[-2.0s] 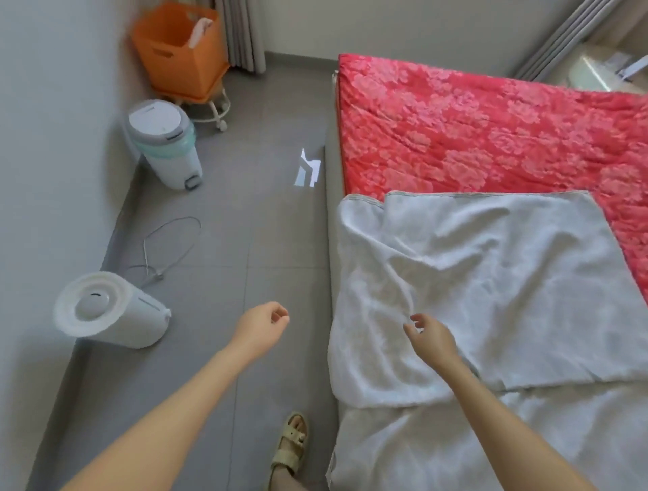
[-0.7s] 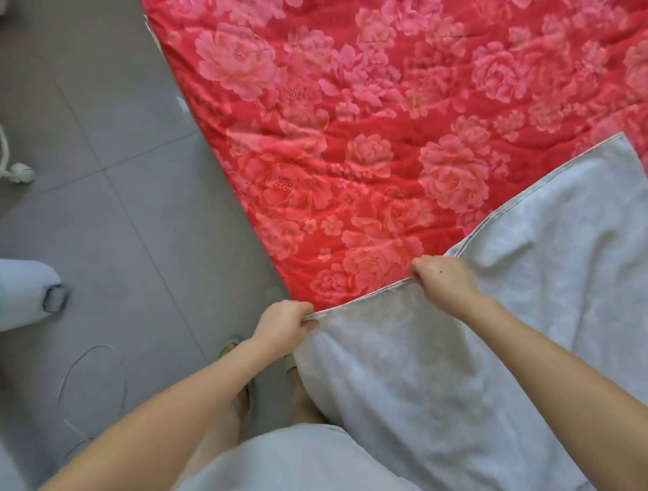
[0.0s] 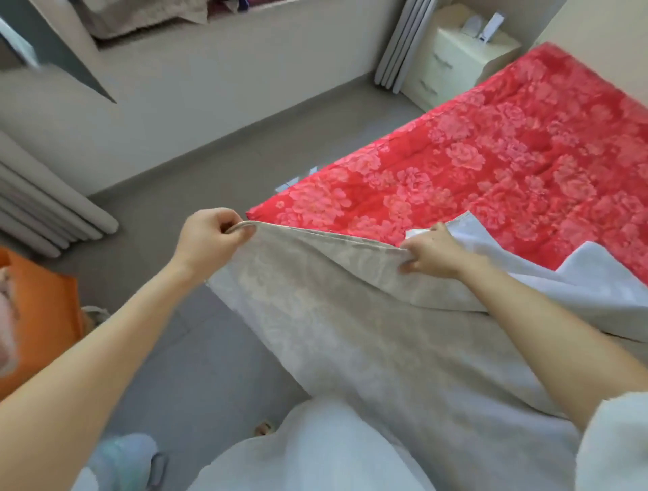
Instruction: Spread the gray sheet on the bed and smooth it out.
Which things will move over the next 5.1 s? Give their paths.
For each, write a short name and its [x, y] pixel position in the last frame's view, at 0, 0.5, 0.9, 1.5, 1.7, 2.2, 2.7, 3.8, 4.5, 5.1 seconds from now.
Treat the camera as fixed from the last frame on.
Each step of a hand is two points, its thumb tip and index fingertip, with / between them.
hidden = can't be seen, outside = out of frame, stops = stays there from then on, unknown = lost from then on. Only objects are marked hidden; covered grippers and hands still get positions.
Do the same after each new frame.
gray patterned bed sheet: [435, 334] [379, 255] [284, 165] [307, 114] [307, 114] [307, 114] [453, 142] [429, 221] [495, 26] [488, 16]
left hand: [250, 224]/[238, 241] [195, 213]/[179, 221] [129, 174]/[126, 186] [165, 121]/[168, 124] [207, 87]/[211, 91] [325, 94]/[323, 100] [382, 126]/[385, 126] [411, 217]/[408, 216] [462, 81]/[457, 80] [429, 62]/[428, 57]
right hand: [401, 269]/[413, 264] [427, 129]/[432, 137] [277, 33]/[288, 39] [281, 115]/[286, 118] [308, 134]/[308, 139] [357, 152]/[359, 169] [391, 160]/[399, 173] [400, 225]/[419, 226] [512, 106]/[513, 110] [532, 78]/[529, 81]

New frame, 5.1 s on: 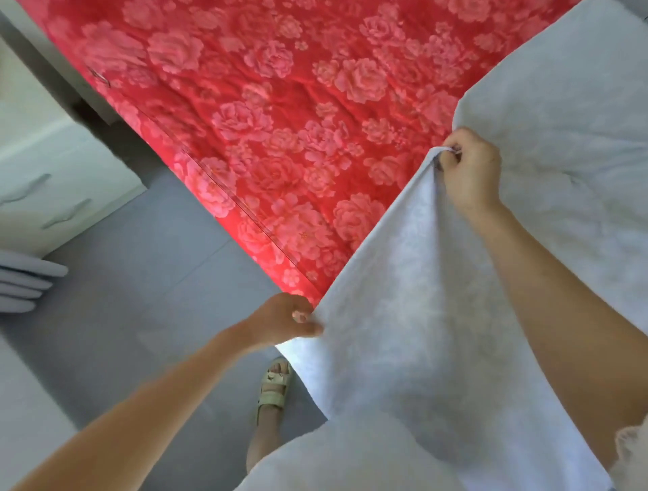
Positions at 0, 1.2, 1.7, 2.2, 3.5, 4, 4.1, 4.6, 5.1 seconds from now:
gray patterned bed sheet: [476, 273] [429, 229] [429, 229] [556, 436] outside outside outside outside [338, 122]
left hand: [321, 328]/[309, 330] [557, 393]/[553, 390] outside outside outside outside outside [576, 144]/[528, 177] outside
right hand: [452, 155]/[445, 158] outside outside outside outside outside outside outside outside

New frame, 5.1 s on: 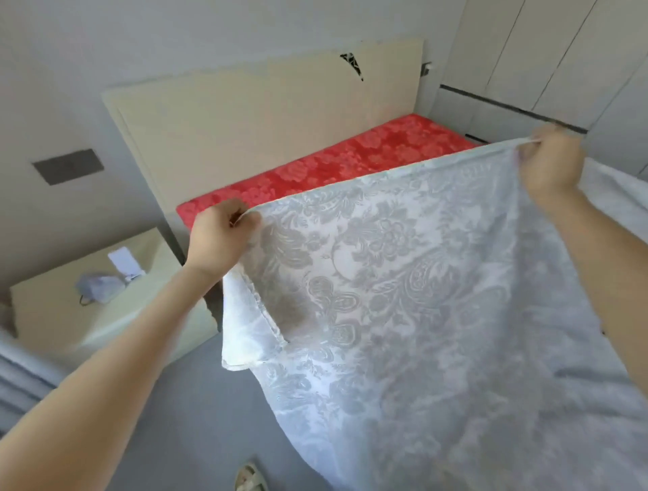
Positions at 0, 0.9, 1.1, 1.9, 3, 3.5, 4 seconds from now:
gray patterned bed sheet: [435, 324] [242, 191] [233, 174] [222, 200] [270, 237] [277, 218] [274, 199]
left hand: [251, 213]/[246, 230] [129, 166]/[131, 171] [140, 166]/[143, 169] [162, 210]/[165, 213] [209, 203]/[206, 198] [250, 195]/[250, 191] [251, 191]/[247, 188]
right hand: [534, 151]/[537, 151] [269, 97]/[280, 99] [255, 86]/[263, 89] [231, 143]/[235, 146] [287, 196]/[298, 189] [326, 185]/[331, 187] [290, 151]/[294, 151]

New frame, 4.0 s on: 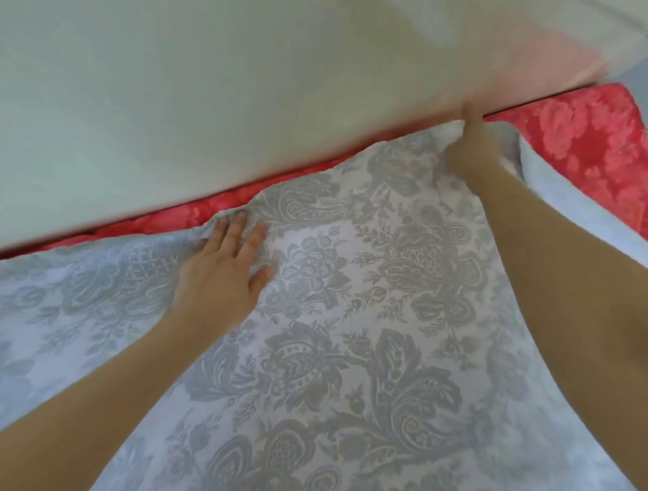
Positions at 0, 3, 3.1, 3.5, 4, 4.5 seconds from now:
gray patterned bed sheet: [344, 324] hidden [197, 487] [210, 437] [210, 440] outside

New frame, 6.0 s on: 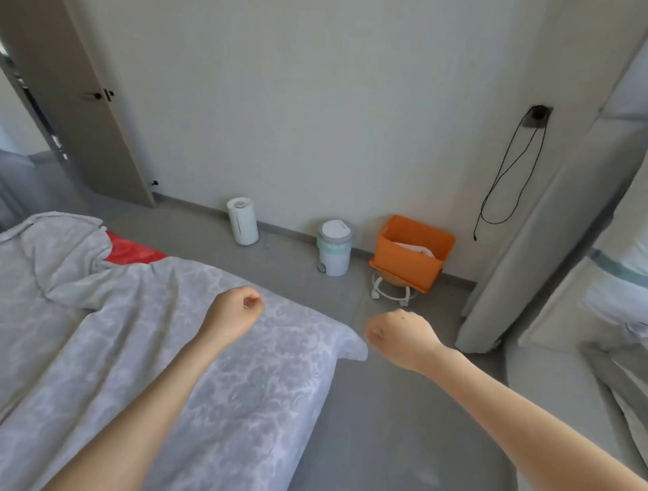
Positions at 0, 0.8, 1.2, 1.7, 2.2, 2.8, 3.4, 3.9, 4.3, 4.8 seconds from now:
gray patterned bed sheet: [162, 364] [162, 364] [162, 364] [162, 364] [162, 364] [47, 264] [42, 230] [15, 234] [6, 238] outside
left hand: [259, 302]/[262, 309] [295, 185]/[298, 189] [236, 171]/[240, 173] [163, 172]/[167, 175] [106, 221]/[111, 224] [118, 253]/[115, 250] [77, 210]/[84, 210] [35, 216]/[38, 224] [36, 218]/[35, 218] [27, 193]/[26, 194]
right hand: [373, 328]/[372, 341] [339, 165]/[339, 172] [273, 154]/[275, 159] [200, 177]/[205, 181] [133, 201]/[139, 196] [99, 221]/[97, 222] [66, 200]/[66, 202] [29, 226]/[27, 217] outside outside

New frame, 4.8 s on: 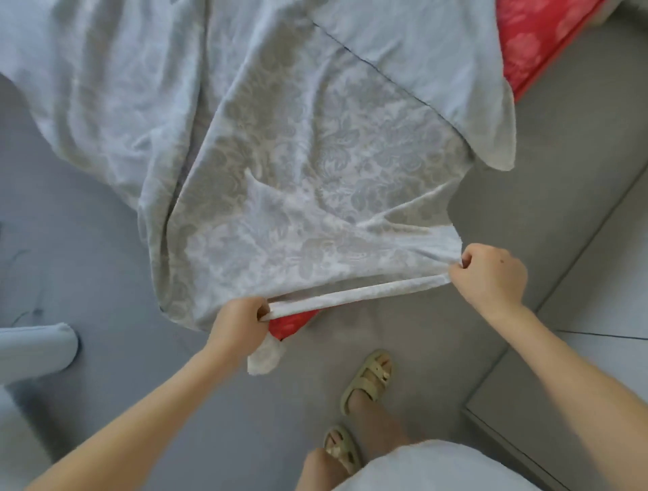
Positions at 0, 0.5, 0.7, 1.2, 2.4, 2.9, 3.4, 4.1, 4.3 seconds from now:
gray patterned bed sheet: [283, 152] [284, 244] [298, 218] [324, 53] outside outside outside outside outside
left hand: [257, 315]/[264, 316] outside outside/[386, 487] [435, 214]/[433, 223] outside [508, 8]/[509, 10] outside outside outside
right hand: [467, 270]/[467, 275] [631, 319]/[632, 324] [635, 331]/[638, 341] [631, 178]/[623, 191] outside outside outside outside outside

